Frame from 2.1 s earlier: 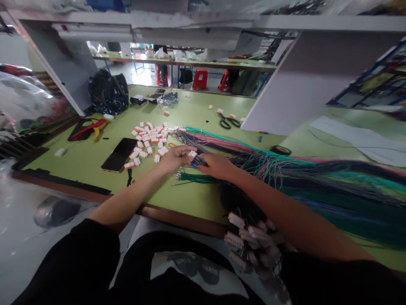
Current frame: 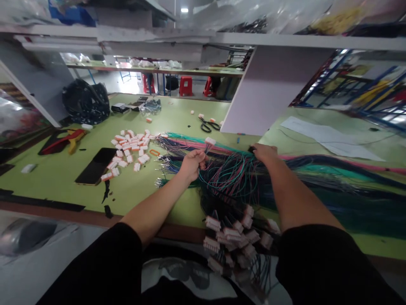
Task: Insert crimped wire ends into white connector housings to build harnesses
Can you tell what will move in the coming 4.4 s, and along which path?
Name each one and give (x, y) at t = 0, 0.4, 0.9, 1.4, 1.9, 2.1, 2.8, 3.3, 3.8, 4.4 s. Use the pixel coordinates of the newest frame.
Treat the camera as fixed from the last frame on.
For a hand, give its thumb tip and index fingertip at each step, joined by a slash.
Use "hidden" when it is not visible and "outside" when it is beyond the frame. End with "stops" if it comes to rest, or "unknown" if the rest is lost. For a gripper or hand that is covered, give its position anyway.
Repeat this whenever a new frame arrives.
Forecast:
white connector with attached wires: (209, 142) (206, 142) (212, 142) (213, 142) (217, 144) (214, 145) (219, 148) (229, 146) (228, 152) (223, 146)
black tape roll: (252, 150) (217, 156) (212, 156) (211, 156) (208, 148) (204, 146) (206, 154) (210, 163) (209, 154) (211, 161)
left hand: (208, 152)/(203, 153) (207, 151)/(203, 153) (207, 158)/(208, 153) (207, 155)/(209, 155) (214, 154)/(208, 154) (215, 154)/(206, 155) (211, 160)/(209, 157) (221, 172)/(215, 160) (216, 158)/(211, 158) (219, 169)/(213, 165)
right hand: (251, 148)/(253, 150) (221, 151)/(216, 149) (214, 155)/(209, 155) (212, 157)/(208, 157) (213, 154)/(209, 156) (211, 153)/(206, 155) (210, 153)/(213, 154) (214, 151)/(220, 156) (214, 157)/(214, 161) (212, 157)/(218, 160)

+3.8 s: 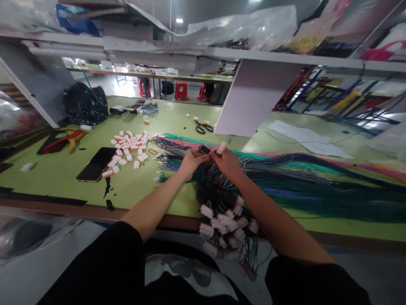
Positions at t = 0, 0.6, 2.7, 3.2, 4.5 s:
white connector with attached wires: (221, 149) (215, 144) (226, 175) hidden hidden
black tape roll: (204, 150) (206, 157) (256, 142) (230, 142) (220, 144)
left hand: (209, 154)/(205, 155) (212, 164)/(207, 161) (210, 168)/(208, 170) (227, 203)/(217, 197) (143, 163)/(150, 158)
right hand: (208, 154)/(208, 158) (206, 154)/(211, 156) (253, 133)/(246, 135) (228, 145)/(232, 138) (178, 165)/(178, 165)

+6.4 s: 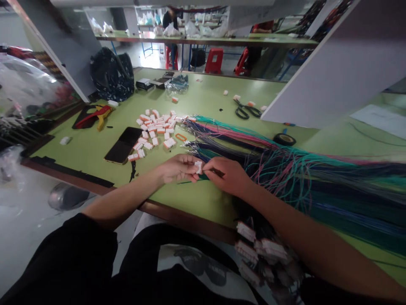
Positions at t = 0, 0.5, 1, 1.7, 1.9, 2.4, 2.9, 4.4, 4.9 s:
white connector housing: (199, 167) (190, 169) (191, 164) (195, 163) (196, 163) (198, 165) (193, 171) (196, 164) (196, 161)
blue crimped wire: hidden (212, 163) (208, 157) (207, 165) (207, 166) (205, 168) (205, 173) hidden hidden
dark crimped wire: hidden hidden hidden hidden hidden hidden (226, 151) (210, 156) (210, 163)
left hand: (201, 170)/(201, 166) (190, 176)/(194, 168) (195, 171)/(196, 162) (196, 171)/(200, 160) (197, 171)/(201, 160) (203, 172)/(204, 163) (195, 179)/(199, 171) (198, 171)/(201, 161) (197, 167)/(202, 156)
right hand: (207, 170)/(204, 173) (213, 164)/(212, 165) (210, 160)/(208, 158) (210, 170)/(210, 174) (210, 169)/(210, 173) (206, 170)/(205, 175) (226, 151)/(222, 153) (211, 158)/(209, 158) (213, 164)/(213, 168)

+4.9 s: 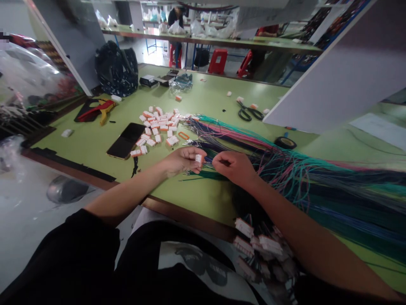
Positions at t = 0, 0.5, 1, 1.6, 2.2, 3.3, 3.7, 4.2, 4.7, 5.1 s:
dark crimped wire: hidden hidden hidden (219, 148) (214, 145) (209, 162) (207, 164) (207, 165) hidden hidden
left hand: (200, 166)/(205, 156) (204, 167)/(207, 158) (207, 170)/(206, 161) (197, 171)/(200, 162) (203, 168)/(202, 158) (204, 167)/(204, 158) (206, 168)/(204, 159) (207, 170)/(205, 162) (202, 172)/(204, 163) (203, 173)/(204, 163)
right hand: (216, 164)/(216, 168) (215, 166)/(215, 171) (209, 166)/(209, 171) (221, 149)/(219, 152) (215, 147)/(215, 145) (213, 163)/(213, 168) (209, 165)/(210, 168) (209, 165)/(209, 170) (230, 147)/(228, 149) (233, 150)/(231, 151)

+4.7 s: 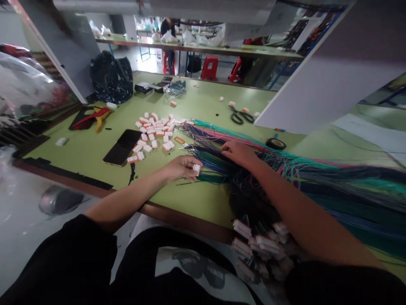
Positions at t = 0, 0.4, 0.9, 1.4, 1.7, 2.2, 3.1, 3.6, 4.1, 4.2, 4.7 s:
gray crimped wire: hidden (226, 151) (233, 144) (252, 141) (204, 154) (208, 162) (204, 165) (203, 166) stops
right hand: (224, 150)/(223, 152) (227, 152)/(225, 154) (235, 148)/(234, 149) (252, 138)/(251, 146) (210, 157)/(204, 155) (211, 163)/(209, 164) (208, 165)/(206, 169) (206, 166)/(206, 170) (204, 166)/(204, 171) stops

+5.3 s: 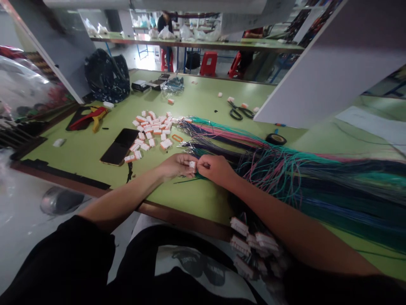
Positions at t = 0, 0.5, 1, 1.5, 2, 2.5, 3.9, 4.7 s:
purple crimped wire: hidden (224, 138) (244, 132) (286, 121) (191, 156) (202, 159) hidden hidden
right hand: (198, 166)/(200, 172) (228, 142)/(225, 143) (245, 134)/(243, 135) (276, 124)/(279, 131) (191, 161)/(188, 159) (205, 160)/(204, 163) (214, 150)/(213, 156) unknown

